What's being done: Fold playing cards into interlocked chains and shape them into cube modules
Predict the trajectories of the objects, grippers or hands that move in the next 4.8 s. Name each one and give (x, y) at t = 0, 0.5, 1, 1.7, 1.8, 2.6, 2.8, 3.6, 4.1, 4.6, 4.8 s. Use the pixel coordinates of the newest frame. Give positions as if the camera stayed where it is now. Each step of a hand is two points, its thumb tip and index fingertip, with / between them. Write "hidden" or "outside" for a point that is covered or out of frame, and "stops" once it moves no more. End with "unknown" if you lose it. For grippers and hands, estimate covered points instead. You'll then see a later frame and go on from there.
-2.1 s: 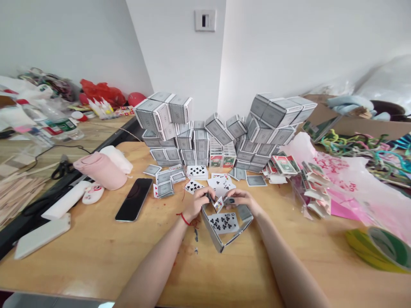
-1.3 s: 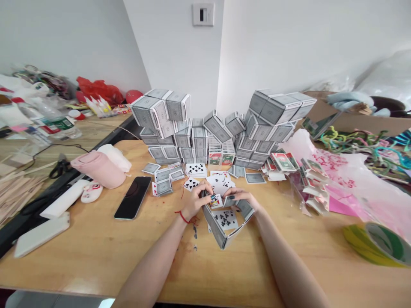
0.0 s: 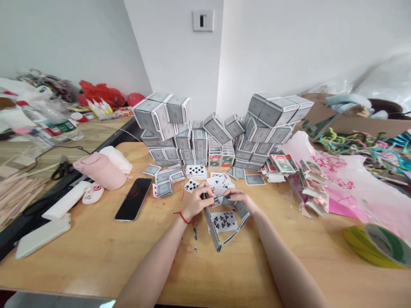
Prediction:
heart-shaped loop of folded cards: (226, 222) (225, 223) (222, 224) (222, 222) (222, 222) (222, 222) (222, 222) (222, 223) (223, 224) (221, 222) (219, 218)
left hand: (215, 200)/(214, 201) (216, 200)/(215, 202) (219, 203)/(216, 205) (215, 204)/(213, 203) (215, 204)/(212, 203) (214, 200)/(212, 202) (214, 200)/(214, 200) (215, 201)/(214, 201) (216, 201)/(216, 202) (214, 199)/(215, 198) (206, 200)/(215, 190)

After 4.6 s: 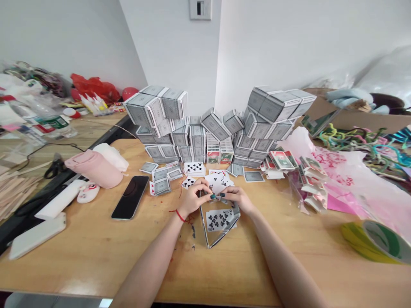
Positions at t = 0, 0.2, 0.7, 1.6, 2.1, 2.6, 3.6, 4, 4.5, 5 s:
heart-shaped loop of folded cards: (219, 220) (217, 216) (217, 219) (218, 222) (218, 223) (218, 224) (218, 206) (220, 201) (215, 202) (215, 203)
left hand: (212, 197)/(213, 196) (204, 198)/(213, 187) (210, 204)/(211, 200) (213, 202)/(212, 203) (213, 202)/(212, 202) (212, 203)/(212, 197) (202, 199)/(208, 177) (203, 193)/(210, 180) (189, 182)/(202, 180) (189, 180)/(205, 185)
right hand: (222, 195)/(221, 198) (222, 195)/(221, 198) (222, 195)/(222, 198) (220, 198)/(222, 201) (218, 200)/(221, 202) (216, 201)/(221, 202) (234, 183)/(228, 179) (235, 189)/(229, 178) (238, 181)/(226, 179) (238, 180)/(225, 185)

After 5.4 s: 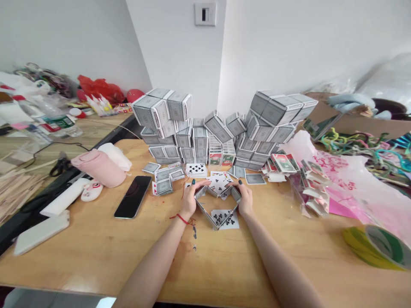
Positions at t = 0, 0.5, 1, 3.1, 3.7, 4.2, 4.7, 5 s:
left hand: (195, 184)/(209, 183) (200, 185)/(215, 192) (207, 194)/(213, 188) (206, 191)/(210, 189) (205, 189)/(211, 186) (201, 184)/(211, 185) (197, 184)/(209, 186) (188, 182)/(202, 184)
right hand: (240, 183)/(228, 187) (238, 184)/(227, 190) (248, 188)/(238, 187) (224, 196)/(219, 195) (223, 182)/(218, 180) (235, 186)/(227, 184) (240, 185)/(229, 183) (243, 189)/(238, 186)

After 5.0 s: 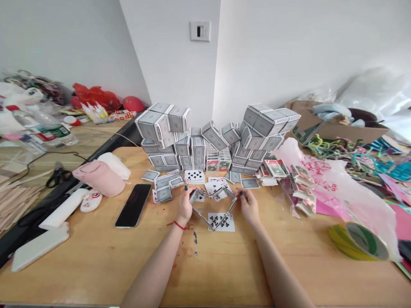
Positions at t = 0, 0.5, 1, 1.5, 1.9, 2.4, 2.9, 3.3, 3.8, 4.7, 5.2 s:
heart-shaped loop of folded cards: (213, 207) (206, 201) (216, 215) (216, 225) (215, 230) stops
small stack of face-up club cards: (221, 222) (220, 217) (236, 196) (232, 201) (232, 201) (230, 200) stops
folded grey-backed card: (229, 176) (229, 176) (229, 176) (233, 180) (230, 180) (211, 183) (209, 187) stops
left hand: (188, 189)/(201, 190) (181, 187)/(193, 188) (196, 190)/(207, 195) (205, 199)/(212, 202) (201, 193)/(209, 201) (213, 189)/(214, 187) (208, 187)/(209, 186) (208, 187)/(207, 186) (208, 186)/(207, 186) (211, 190)/(208, 189) (212, 192)/(210, 191)
right hand: (240, 194)/(235, 191) (221, 226)/(223, 209) (238, 193)/(240, 195) (235, 181)/(235, 182) (231, 180)/(233, 182) (222, 189)/(221, 188) (230, 183)/(221, 182) (221, 192)/(222, 180) (219, 196)/(219, 183) (217, 199)/(217, 183) (217, 199)/(215, 184)

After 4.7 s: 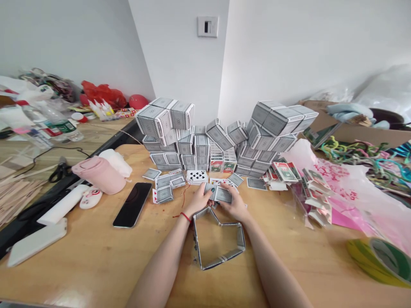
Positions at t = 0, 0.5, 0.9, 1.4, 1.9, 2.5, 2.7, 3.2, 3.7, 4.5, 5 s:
club playing card with grey back: (223, 195) (222, 195) (221, 194) (224, 192) (219, 183) (217, 180) (218, 183) (219, 188) (219, 190) (217, 192) (218, 194)
folded grey-backed card: (211, 191) (212, 191) (212, 190) (212, 190) (208, 186) (204, 184) (205, 185) (207, 187) (206, 188) stops
folded grey-backed card: (236, 179) (236, 179) (236, 179) (236, 179) (239, 181) (233, 183) (231, 183) (233, 189) (233, 190) (231, 192) (231, 195)
left hand: (214, 192)/(211, 191) (215, 194)/(213, 193) (216, 193)/(214, 192) (216, 193)/(212, 191) (212, 192)/(207, 181) (208, 189)/(204, 180) (210, 190)/(206, 181) (208, 195)/(209, 184) (207, 196)/(209, 184) (205, 197)/(209, 183) (205, 198)/(209, 185)
right hand: (220, 202)/(221, 185) (220, 202)/(218, 186) (217, 201)/(218, 185) (239, 183)/(241, 177) (241, 181)/(242, 185) (235, 184)/(237, 177) (234, 184)/(235, 178) (231, 188)/(231, 178) (230, 190)/(229, 181) (229, 197)/(225, 185) (229, 198)/(225, 188)

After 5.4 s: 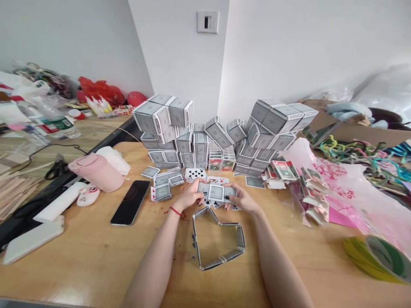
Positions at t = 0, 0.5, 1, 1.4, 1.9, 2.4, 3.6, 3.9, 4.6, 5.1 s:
heart-shaped loop of folded cards: (218, 240) (218, 240) (218, 240) (218, 240) (218, 240) (218, 240) (218, 240) (218, 240) (222, 230) (220, 194)
club playing card with grey back: (216, 192) (216, 191) (216, 191) (216, 191) (215, 191) (215, 192) (241, 181) (243, 182) (241, 183) hidden
folded grey-backed card: (204, 189) (204, 188) (205, 187) (205, 188) (206, 188) (208, 189) (234, 177) (235, 179) (234, 179) hidden
folded grey-backed card: (229, 193) (228, 191) (228, 191) (227, 191) (224, 192) (222, 192) (247, 184) (249, 185) (247, 188) hidden
short chain of folded grey cards: (166, 183) (166, 183) (166, 183) (166, 183) (166, 183) (166, 183) (166, 183) (163, 185) (172, 181) (177, 187)
left hand: (204, 197)/(208, 184) (206, 196)/(207, 185) (206, 195)/(208, 185) (206, 195)/(207, 185) (206, 196)/(209, 186) (209, 196)/(211, 184) (199, 186)/(200, 183) (183, 182)/(181, 173) (167, 173)/(170, 172) (172, 181)/(171, 178)
right hand: (228, 197)/(224, 187) (227, 196)/(223, 186) (224, 195)/(223, 185) (223, 195)/(221, 186) (220, 195)/(219, 186) (218, 196)/(217, 187) (243, 184)/(250, 177) (245, 185)/(250, 179) (233, 211)/(223, 214) (213, 176)/(210, 173)

